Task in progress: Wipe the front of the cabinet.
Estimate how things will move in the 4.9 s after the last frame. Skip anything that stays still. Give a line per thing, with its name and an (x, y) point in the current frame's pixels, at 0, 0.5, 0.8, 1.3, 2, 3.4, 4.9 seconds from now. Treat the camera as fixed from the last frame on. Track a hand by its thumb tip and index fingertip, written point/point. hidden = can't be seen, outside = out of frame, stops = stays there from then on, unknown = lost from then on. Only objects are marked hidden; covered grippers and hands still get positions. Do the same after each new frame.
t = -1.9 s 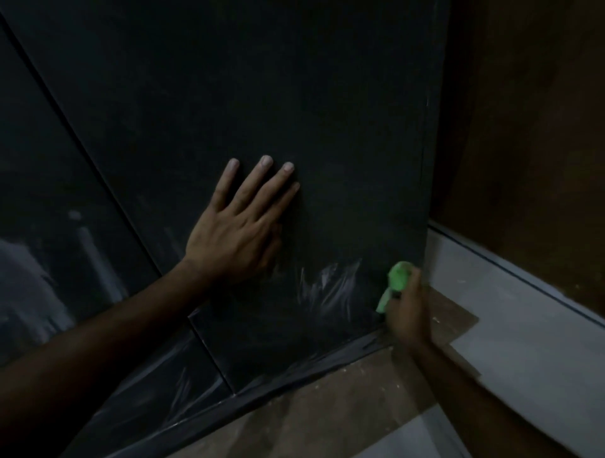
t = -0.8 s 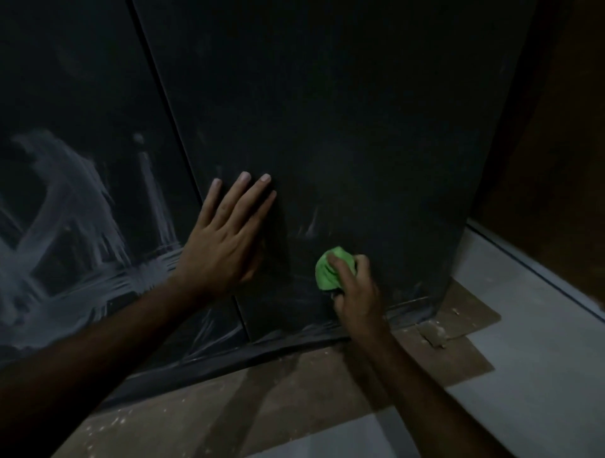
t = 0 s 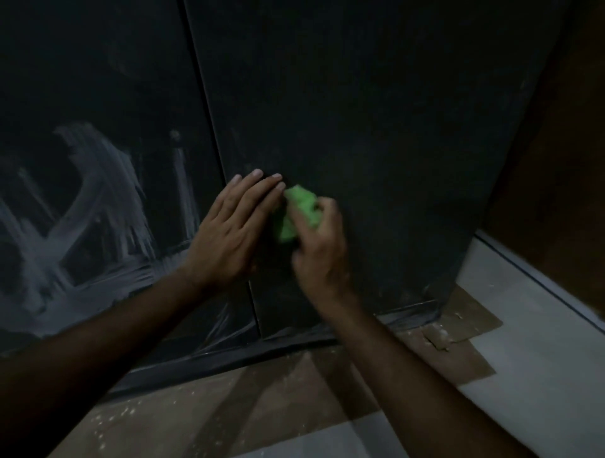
green and black cleaning cloth: (297, 212) (251, 141) (325, 108) (291, 93) (75, 41) (120, 225) outside
left hand: (267, 226)/(272, 180) (199, 158)/(180, 98) (169, 145)/(134, 69) (145, 148)/(127, 71) (61, 63)/(102, 91) (101, 231)/(128, 198) outside
right hand: (303, 243)/(284, 201) (260, 180)/(241, 115) (315, 136)/(325, 69) (300, 140)/(282, 62) (25, 32)/(86, 16) (197, 91)/(182, 35) (58, 106)/(58, 36)

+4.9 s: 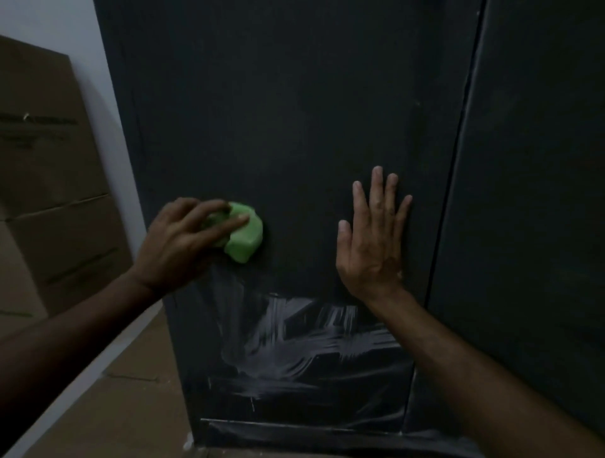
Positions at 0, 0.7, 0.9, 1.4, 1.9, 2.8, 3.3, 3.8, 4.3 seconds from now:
green and black cleaning cloth: (239, 232) (224, 276) (201, 223) (194, 226) (217, 246) (183, 256) (215, 309) (230, 354) (256, 352)
left hand: (223, 231)/(242, 209) (209, 283)/(230, 262) (186, 226)/(201, 201) (179, 234)/(193, 208) (207, 258)/(209, 229) (172, 267)/(168, 240) (200, 324)/(209, 296) (208, 360)/(232, 338) (235, 358)/(261, 334)
right hand: (345, 219)/(363, 180) (314, 227)/(329, 187) (314, 227)/(330, 186) (313, 229)/(329, 188) (321, 235)/(328, 190) (321, 244)/(325, 200) (320, 246)/(325, 199) stops

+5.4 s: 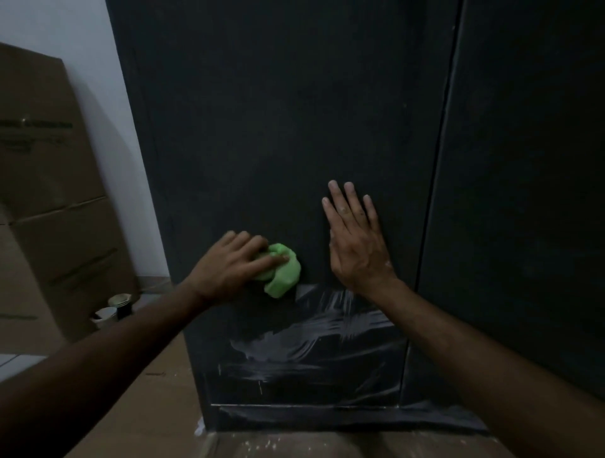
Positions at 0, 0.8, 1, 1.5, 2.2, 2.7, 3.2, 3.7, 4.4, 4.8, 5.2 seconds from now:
green and black cleaning cloth: (280, 270) (274, 220) (293, 225) (294, 278) (297, 257) (337, 309) (367, 293) (400, 275) (417, 334) (330, 341) (300, 350)
left hand: (265, 267)/(282, 246) (263, 238)/(262, 209) (285, 223)/(297, 220) (258, 218)/(299, 258) (267, 269)/(269, 256) (270, 270)/(273, 235) (269, 267)/(271, 234) (284, 275)/(289, 240) (300, 287)/(310, 251) (269, 286)/(285, 260) (252, 300)/(265, 269)
right hand: (336, 233)/(330, 196) (310, 220)/(318, 214) (285, 231)/(301, 208) (313, 250)/(308, 242) (288, 277)/(296, 246) (324, 334)/(329, 305) (352, 305)/(362, 285) (377, 292)/(392, 269) (402, 352)/(409, 333) (322, 373)/(318, 347) (293, 381)/(287, 357)

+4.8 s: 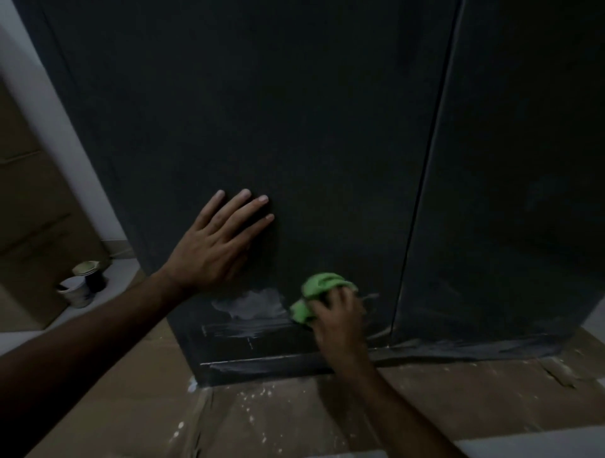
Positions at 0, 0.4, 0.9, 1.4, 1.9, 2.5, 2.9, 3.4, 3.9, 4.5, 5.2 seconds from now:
green and black cleaning cloth: (321, 293) (289, 304) (289, 314) (282, 319) (269, 330) (227, 340) (234, 362) (235, 340) (360, 275) (347, 329) (437, 281)
left hand: (250, 240)/(266, 209) (231, 257)/(243, 221) (218, 257)/(229, 223) (202, 263)/(213, 225) (172, 254)/(181, 220) (167, 250)/(174, 216) (196, 277)/(213, 246) (220, 287)/(235, 260) (311, 279)/(325, 248) (318, 281)/(334, 251) (406, 240)/(425, 206)
right hand: (315, 324)/(309, 299) (284, 335)/(276, 313) (281, 341)/(272, 328) (271, 351)/(266, 336) (262, 374)/(257, 354) (239, 378)/(227, 359) (249, 405)/(243, 384) (242, 383)/(233, 356) (355, 296)/(362, 274) (346, 344)/(343, 320) (423, 290)/(442, 286)

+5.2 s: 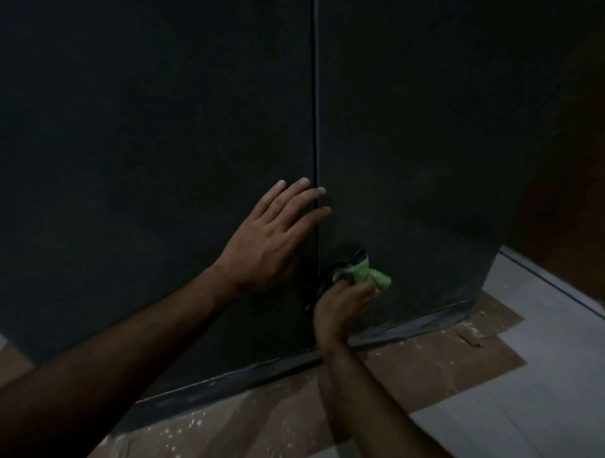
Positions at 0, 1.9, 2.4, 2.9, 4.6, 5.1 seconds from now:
green and black cleaning cloth: (353, 272) hidden hidden (422, 244) hidden hidden

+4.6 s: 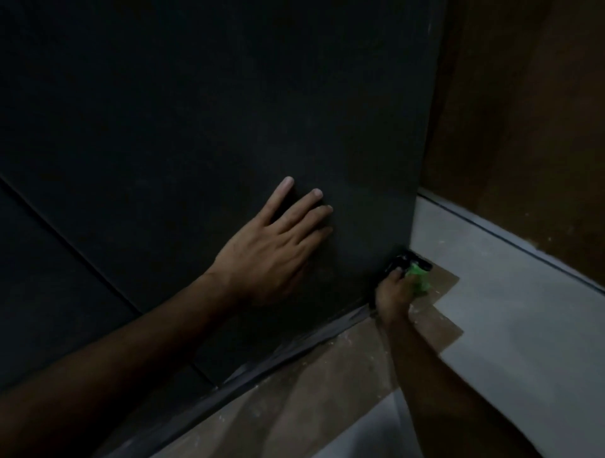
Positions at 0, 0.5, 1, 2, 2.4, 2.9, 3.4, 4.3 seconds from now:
green and black cleaning cloth: hidden hidden (335, 330) (316, 333) (303, 335) (229, 380) (183, 405) (121, 456)
left hand: (312, 262)/(325, 222) (313, 262)/(329, 226) (314, 264)/(330, 230) (154, 331)/(151, 285) (90, 378)/(62, 332) outside outside outside

